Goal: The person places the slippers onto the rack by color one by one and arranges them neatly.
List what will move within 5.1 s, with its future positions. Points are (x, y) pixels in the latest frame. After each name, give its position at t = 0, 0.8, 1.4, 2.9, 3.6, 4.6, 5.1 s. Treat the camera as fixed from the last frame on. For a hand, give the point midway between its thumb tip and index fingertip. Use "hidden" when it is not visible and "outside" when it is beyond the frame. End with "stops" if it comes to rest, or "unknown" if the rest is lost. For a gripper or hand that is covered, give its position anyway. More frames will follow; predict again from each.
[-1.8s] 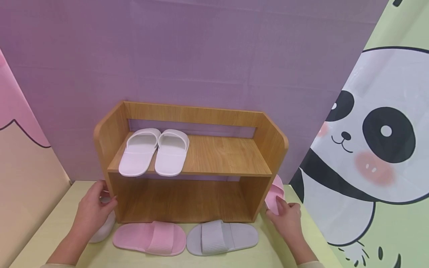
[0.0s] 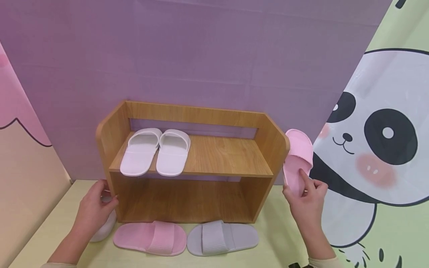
pink slipper: (298, 163) (309, 148) (306, 142) (255, 140) (243, 145) (241, 149) (241, 152)
right hand: (298, 176) (307, 165) (305, 160) (262, 157) (252, 159) (251, 165) (249, 169)

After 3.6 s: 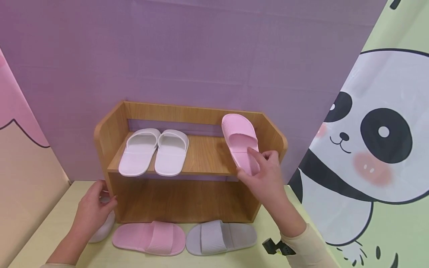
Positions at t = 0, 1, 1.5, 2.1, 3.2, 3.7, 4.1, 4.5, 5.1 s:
pink slipper: (241, 144) (239, 149) (239, 151) (239, 151) (240, 154) stops
right hand: (250, 159) (249, 165) (247, 168) (248, 166) (247, 166) (257, 166) (272, 175) (275, 183) (274, 188)

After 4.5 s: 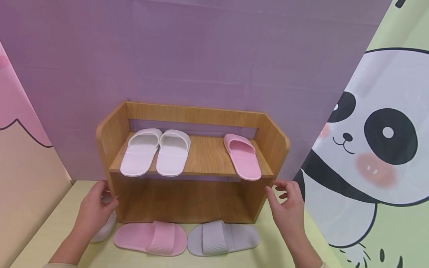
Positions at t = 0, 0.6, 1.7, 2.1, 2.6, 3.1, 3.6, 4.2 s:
left hand: (128, 190) (128, 189) (128, 190) (128, 190) (135, 207) (156, 231) (152, 235) (147, 238)

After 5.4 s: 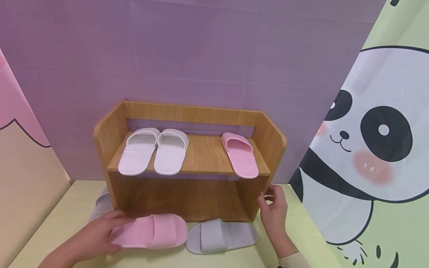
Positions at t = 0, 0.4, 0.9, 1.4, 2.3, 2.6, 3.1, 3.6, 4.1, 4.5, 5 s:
pink slipper: (149, 232) (160, 224) (171, 219) (183, 213) (198, 195) (199, 180) (204, 160) (209, 151) (210, 150) (208, 149) (206, 153)
left hand: (141, 230) (151, 225) (161, 221) (171, 216) (183, 204) (187, 194) (197, 178) (207, 168) (212, 164) stops

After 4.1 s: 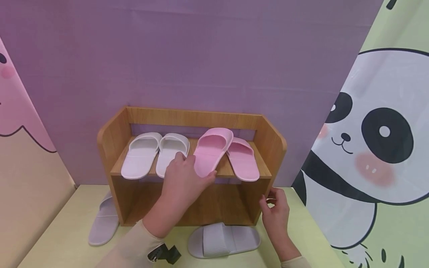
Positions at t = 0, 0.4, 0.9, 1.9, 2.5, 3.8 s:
left hand: (213, 167) (212, 166) (213, 169) (222, 172) (222, 171) (191, 187)

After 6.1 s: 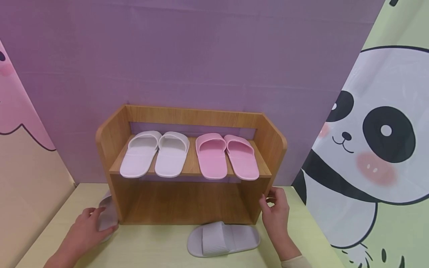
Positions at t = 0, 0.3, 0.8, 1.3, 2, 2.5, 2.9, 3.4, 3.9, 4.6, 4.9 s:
gray slipper: (107, 217) (107, 217) (106, 217) (106, 216) (104, 211) (100, 200) (96, 192) (91, 184) (85, 177) (76, 171) (72, 171)
left hand: (123, 213) (123, 216) (123, 217) (121, 218) (115, 214) (111, 208) (108, 204) (105, 199) (101, 195) (94, 191) (92, 191)

